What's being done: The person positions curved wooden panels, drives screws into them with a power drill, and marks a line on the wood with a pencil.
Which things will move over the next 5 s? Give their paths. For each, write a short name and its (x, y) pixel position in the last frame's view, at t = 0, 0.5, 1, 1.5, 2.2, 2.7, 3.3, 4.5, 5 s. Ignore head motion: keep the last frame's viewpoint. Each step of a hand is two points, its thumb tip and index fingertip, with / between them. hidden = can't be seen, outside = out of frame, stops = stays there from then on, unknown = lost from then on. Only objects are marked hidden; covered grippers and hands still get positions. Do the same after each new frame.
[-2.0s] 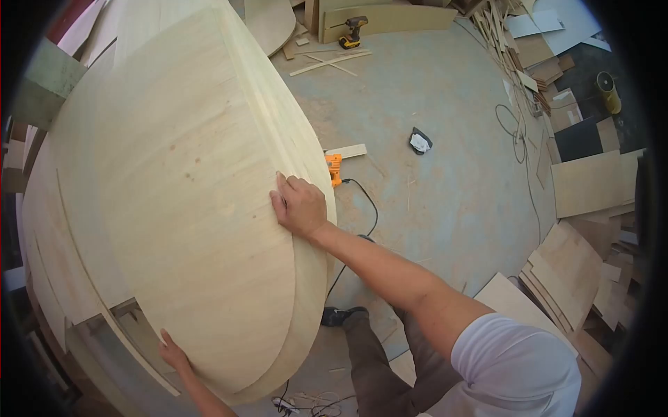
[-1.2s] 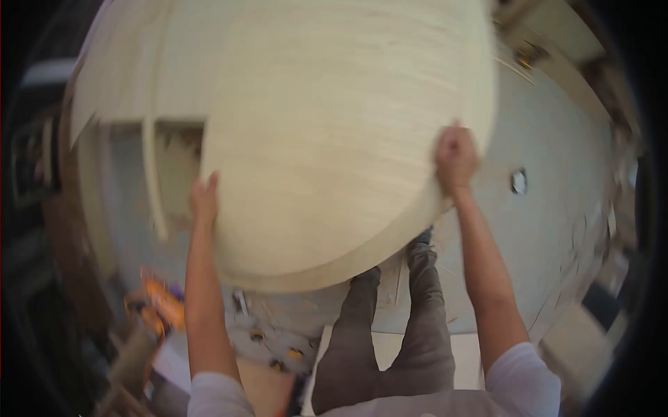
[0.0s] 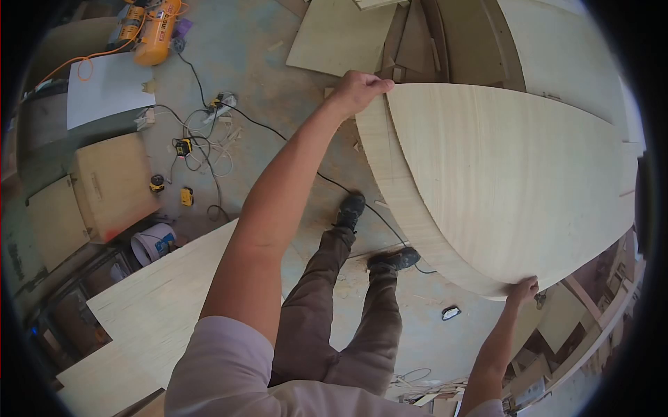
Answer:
curved plywood panel: (501, 175) (501, 177) (500, 176) (497, 170) (498, 172) (501, 174) (556, 223) (581, 213) (593, 226)
left hand: (392, 86)/(385, 94) (390, 86)/(384, 92) (389, 86)/(384, 92) (385, 77)/(383, 89) (388, 85)/(386, 90) (385, 84)/(381, 89) (471, 217)/(485, 199) (532, 278)/(542, 263) (537, 275)/(541, 265)
right hand: (537, 276)/(533, 276) (536, 276)/(532, 278) (536, 276)/(531, 279) (535, 276)/(533, 277) (536, 276)/(532, 279) (535, 275)/(532, 277) (528, 288)/(526, 286) (561, 305)/(557, 305) (606, 245)/(607, 242)

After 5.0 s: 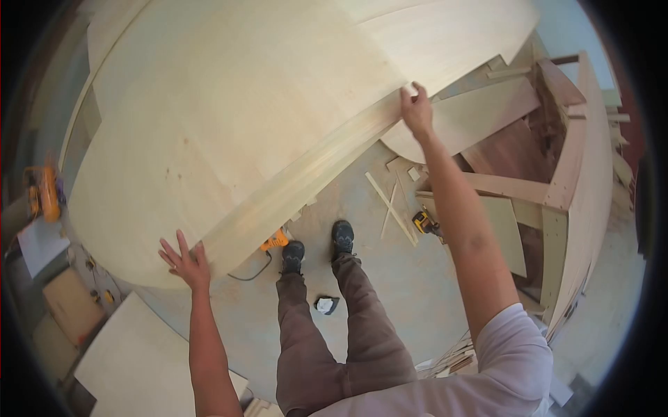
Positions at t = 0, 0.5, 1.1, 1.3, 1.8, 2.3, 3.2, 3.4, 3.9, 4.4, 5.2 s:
curved plywood panel: (230, 120) (216, 136) (220, 143) stops

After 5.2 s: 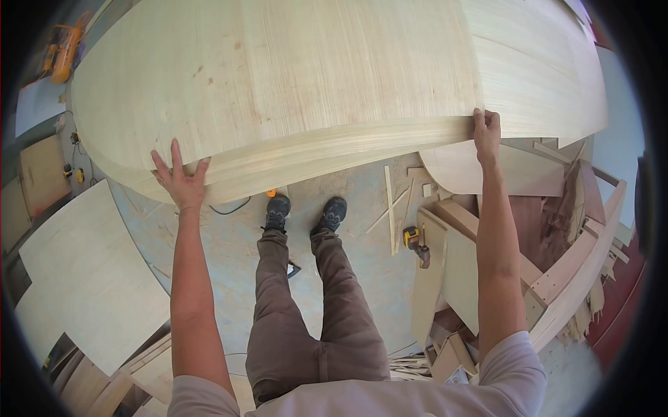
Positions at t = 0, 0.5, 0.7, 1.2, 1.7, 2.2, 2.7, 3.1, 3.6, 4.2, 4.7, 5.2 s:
curved plywood panel: (263, 68) (265, 62) (267, 56) (267, 46) stops
left hand: (206, 159)/(176, 141) (205, 160)/(172, 142) (206, 165)/(161, 152) (219, 247)/(190, 238) (130, 211)/(126, 209) (69, 114)/(69, 112) (73, 108)/(73, 105) (79, 106)/(78, 104) (78, 105)/(73, 99) (185, 51)/(180, 30) (415, 39)/(405, 8) unknown
right hand: (478, 110)/(480, 115) (478, 108)/(481, 113) (478, 108)/(482, 111) (446, 169)/(442, 184) (319, 254)/(317, 247) (169, 256)/(171, 256) (135, 224)/(142, 225) (163, 245)/(167, 246) (141, 249)/(143, 249) (207, 236)/(209, 238) (524, 108)/(523, 109) (518, 99)/(517, 101)

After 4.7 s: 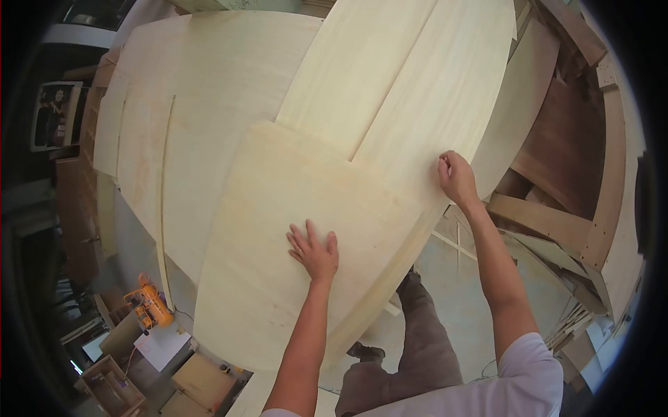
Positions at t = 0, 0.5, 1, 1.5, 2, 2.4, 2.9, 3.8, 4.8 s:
right hand: (444, 162)/(445, 161) (435, 150)/(437, 149) (440, 152)/(441, 156) (454, 308)/(456, 305) (456, 359)/(458, 354) (469, 372)/(471, 366) outside unknown

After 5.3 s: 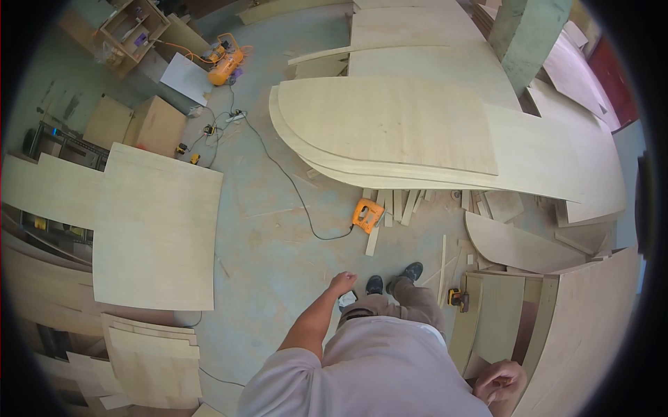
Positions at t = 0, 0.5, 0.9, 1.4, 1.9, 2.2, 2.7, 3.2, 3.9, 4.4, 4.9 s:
yellow and black cordless drill: (458, 299) (458, 299) (458, 299) (458, 299) (458, 299) (458, 299) (458, 299) (458, 299) (442, 317) (370, 309) (299, 195)
yellow pencil: hidden hidden hidden hidden hidden (417, 234) (397, 261) (325, 281) (281, 333) (230, 282) (183, 181)
left hand: (357, 276)/(352, 277) (351, 278)/(347, 280) (350, 272)/(346, 273) (356, 237)/(351, 240) (336, 196)/(334, 201) (344, 203)/(343, 204) (409, 252)/(405, 263) (330, 276)/(320, 283) (282, 329)/(281, 338) (227, 280)/(234, 286) (180, 181)/(185, 183)
right hand: (485, 401)/(478, 385) (486, 391)/(474, 376) (493, 365)/(476, 351) (499, 258)/(485, 257) (452, 240)/(451, 242) (412, 242)/(417, 230) (400, 272)/(404, 271) (461, 313)/(474, 312) (442, 318)/(449, 320) (359, 314)/(369, 324) (293, 203)/(295, 189)

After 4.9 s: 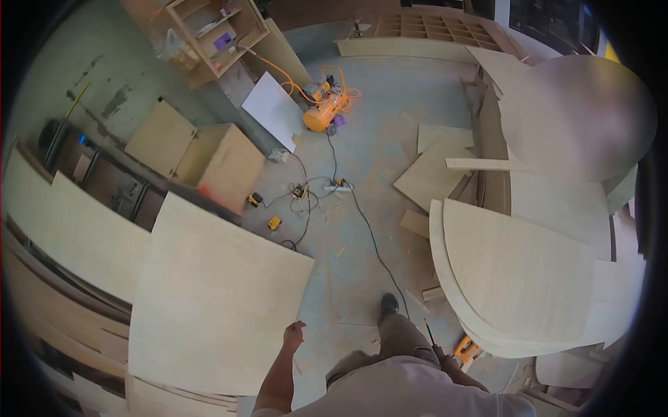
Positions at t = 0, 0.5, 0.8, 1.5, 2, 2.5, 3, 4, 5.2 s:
yellow and black cordless drill: (438, 352) (455, 240) (453, 175) (435, 78) (443, 55) (448, 39) (489, 36) (544, 55) (562, 62)
left hand: (299, 324)/(305, 325) (291, 246)/(295, 245) (295, 137)/(297, 142) (351, 75)/(351, 81) (375, 30)/(375, 33) (406, 27)/(406, 29) (449, 21)/(448, 23) (524, 44)/(523, 45) (544, 36)/(544, 38)
right hand: (436, 367)/(439, 350) (410, 248)/(421, 241) (393, 188)/(406, 191) (430, 76)/(438, 79) (421, 53)/(423, 57) (444, 35)/(445, 39) (485, 33)/(485, 35) (542, 52)/(545, 56) (559, 58)/(561, 61)

